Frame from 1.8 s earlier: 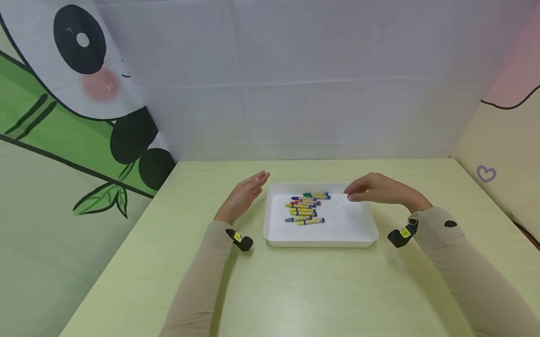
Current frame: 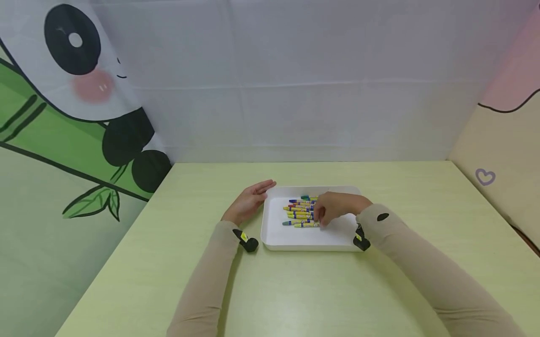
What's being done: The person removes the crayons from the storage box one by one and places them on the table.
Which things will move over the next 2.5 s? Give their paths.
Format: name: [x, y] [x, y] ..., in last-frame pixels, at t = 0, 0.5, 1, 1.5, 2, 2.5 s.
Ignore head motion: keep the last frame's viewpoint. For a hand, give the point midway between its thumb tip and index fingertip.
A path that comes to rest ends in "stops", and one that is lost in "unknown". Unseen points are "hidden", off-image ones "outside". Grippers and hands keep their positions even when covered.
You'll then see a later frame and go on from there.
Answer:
yellow crayon: [308, 226] [302, 235] [299, 245] [297, 237] [305, 228] [315, 221]
left hand: [263, 187] [259, 194] stops
right hand: [312, 224] [306, 235] [302, 244] [303, 235] [309, 230] [319, 222]

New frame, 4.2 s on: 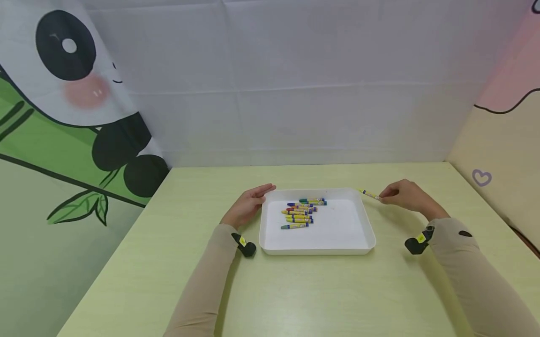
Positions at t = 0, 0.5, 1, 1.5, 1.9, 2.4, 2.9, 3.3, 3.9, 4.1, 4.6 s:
yellow crayon: [370, 195] [373, 200] [373, 206] [374, 207] [374, 208] [378, 194] stops
left hand: [262, 191] [262, 191] [262, 191] [262, 191] [263, 191] [266, 186] [269, 181] [268, 181] [266, 187] [265, 187] unknown
right hand: [370, 200] [373, 205] [373, 207] [373, 209] [371, 209] [371, 196] [371, 181] [369, 178] [361, 184] [357, 181] [344, 185]

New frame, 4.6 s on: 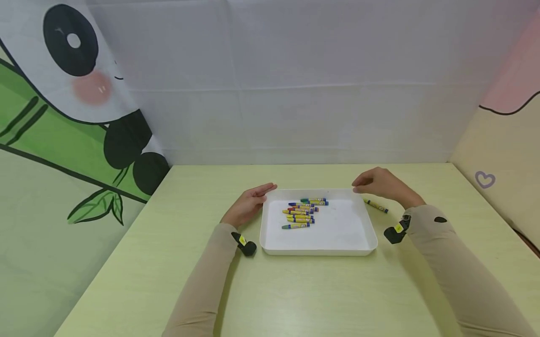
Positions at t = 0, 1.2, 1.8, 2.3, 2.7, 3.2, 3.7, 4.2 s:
right hand: [345, 188] [323, 192] [320, 194] [321, 195] [319, 199] stops

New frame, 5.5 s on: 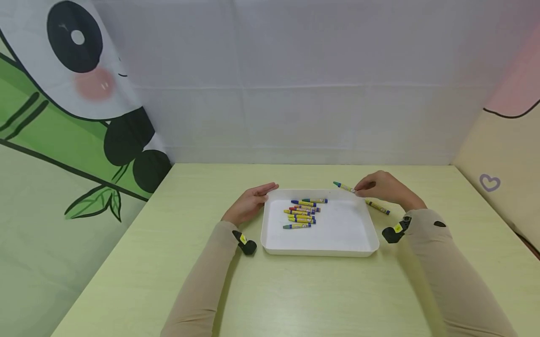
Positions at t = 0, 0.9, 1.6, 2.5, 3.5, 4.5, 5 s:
green crayon: [345, 187] [369, 194] [375, 210] [377, 218] [377, 217] [375, 230] [375, 230]
right hand: [347, 193] [369, 199] [377, 215] [380, 221] [380, 222] [373, 209] [357, 202]

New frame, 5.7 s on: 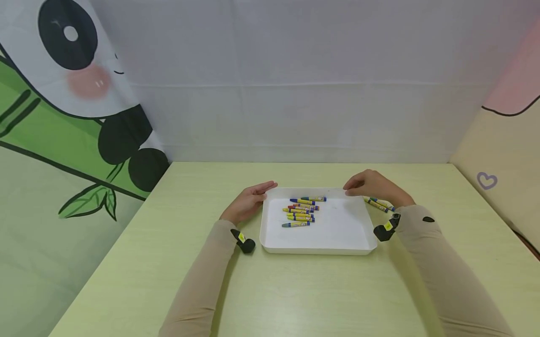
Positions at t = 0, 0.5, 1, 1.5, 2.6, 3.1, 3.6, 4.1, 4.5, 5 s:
orange crayon: [306, 207] [306, 207] [306, 207] [306, 207] [305, 211] [305, 208] [308, 205] [321, 200] [334, 196] [351, 195]
right hand: [337, 191] [322, 204] [310, 209] [305, 213] [305, 214] [306, 212] [309, 210] [322, 205] [335, 202] [353, 202]

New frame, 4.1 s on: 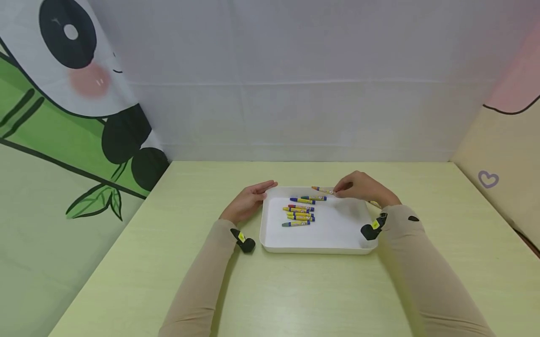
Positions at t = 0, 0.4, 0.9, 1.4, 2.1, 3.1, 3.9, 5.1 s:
orange crayon: [323, 190] [336, 186] [353, 184] [369, 183] [382, 182] [387, 180] stops
right hand: [327, 194] [339, 191] [356, 189] [371, 187] [383, 188] [389, 185] [389, 185] [379, 175]

